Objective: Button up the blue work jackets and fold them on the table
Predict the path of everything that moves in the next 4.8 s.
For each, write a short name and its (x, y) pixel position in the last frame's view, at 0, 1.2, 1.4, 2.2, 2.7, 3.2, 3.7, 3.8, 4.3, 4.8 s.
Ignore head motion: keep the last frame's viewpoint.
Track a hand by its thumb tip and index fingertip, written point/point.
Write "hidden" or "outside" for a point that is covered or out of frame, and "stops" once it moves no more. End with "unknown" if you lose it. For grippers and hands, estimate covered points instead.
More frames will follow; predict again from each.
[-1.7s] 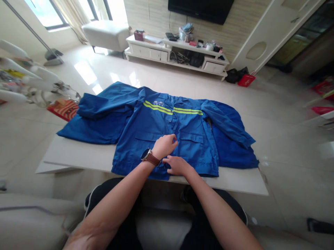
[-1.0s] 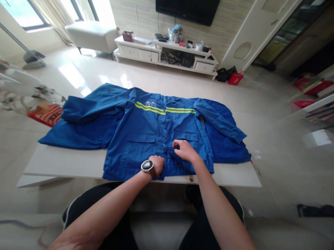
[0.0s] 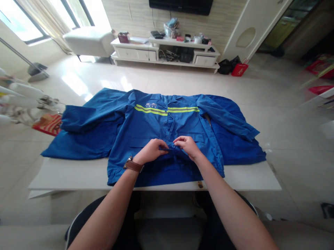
left hand: (168, 152)/(168, 152) (170, 153)/(168, 152) (170, 152)/(168, 151) (168, 149)/(166, 147) (169, 151)/(168, 151) (168, 150)/(171, 151) (170, 152)/(170, 148) stops
right hand: (175, 144)/(174, 143) (171, 153)/(169, 148) (171, 152)/(169, 148) (171, 148)/(172, 143) (173, 147)/(172, 143) (172, 148)/(172, 144) (171, 149)/(172, 146) stops

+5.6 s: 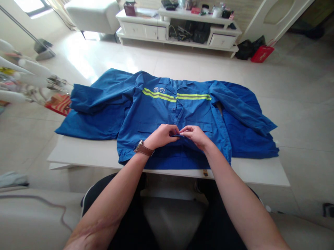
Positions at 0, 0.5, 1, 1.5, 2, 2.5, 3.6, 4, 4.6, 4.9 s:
left hand: (179, 138)/(180, 137) (179, 134)/(178, 135) (180, 134)/(179, 131) (178, 133)/(178, 130) (178, 134)/(179, 130) (176, 134)/(181, 130) (175, 137)/(180, 131) (177, 137)/(181, 130) (177, 145)/(179, 133) (170, 144)/(168, 145)
right hand: (180, 135)/(180, 134) (181, 137)/(180, 131) (180, 134)/(183, 130) (180, 134)/(183, 130) (180, 135)/(182, 130) (179, 135)/(180, 131) (181, 138)/(178, 132) (180, 137)/(178, 131) (178, 140)/(177, 133) (176, 157)/(174, 154)

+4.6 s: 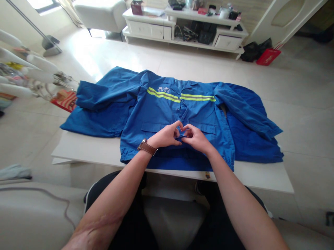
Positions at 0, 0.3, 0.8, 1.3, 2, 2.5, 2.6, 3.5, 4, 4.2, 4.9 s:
blue work jacket with yellow reflective stripes: (180, 119) (179, 121) (178, 122) (179, 122) (179, 128) stops
left hand: (181, 145)/(183, 134) (174, 144)/(171, 145) (176, 167)/(173, 160) (175, 163)/(178, 164) (172, 182)/(175, 182) (176, 148)/(174, 150) (180, 148)/(179, 149) (182, 149)/(185, 141) (176, 153)/(178, 152) stops
right hand: (182, 141)/(181, 134) (179, 158)/(177, 154) (183, 149)/(175, 140) (185, 145)/(176, 138) (183, 148)/(175, 147) (189, 149)/(187, 149) (189, 148)/(187, 149) (188, 147)/(188, 146) (191, 147)/(186, 150) (191, 148)/(186, 150) (184, 151)/(184, 150)

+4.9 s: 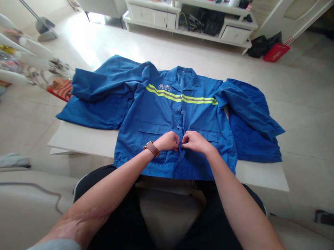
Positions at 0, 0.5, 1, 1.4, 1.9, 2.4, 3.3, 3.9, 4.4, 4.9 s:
blue work jacket with yellow reflective stripes: (181, 124) (181, 123) (180, 123) (180, 123) (180, 123) (180, 123) (180, 124) (181, 132) (181, 138) (179, 138)
left hand: (175, 147)/(179, 147) (182, 144)/(180, 148) (180, 145)/(179, 144) (180, 144)/(179, 142) (177, 146)/(178, 142) (177, 145)/(177, 143) (179, 159)/(173, 162) (168, 179)/(171, 179) (177, 164)/(180, 161) (173, 168)/(183, 156)
right hand: (183, 146)/(182, 145) (185, 146)/(181, 146) (185, 146)/(181, 146) (184, 143)/(182, 145) (182, 141)/(182, 143) (182, 140)/(182, 144) (186, 145)/(184, 146) (187, 159)/(182, 159) (185, 168)/(180, 163) (229, 153)/(227, 145)

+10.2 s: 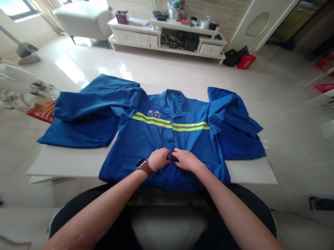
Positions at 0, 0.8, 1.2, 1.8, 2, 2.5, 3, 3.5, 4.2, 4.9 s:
right hand: (175, 162)/(175, 161) (175, 162)/(175, 161) (175, 162)/(175, 161) (175, 162)/(175, 161) (176, 162)/(175, 160) (175, 162)/(175, 161) (175, 162)/(174, 160) (176, 161)/(172, 158) (170, 158)/(170, 152) (173, 160)/(173, 160)

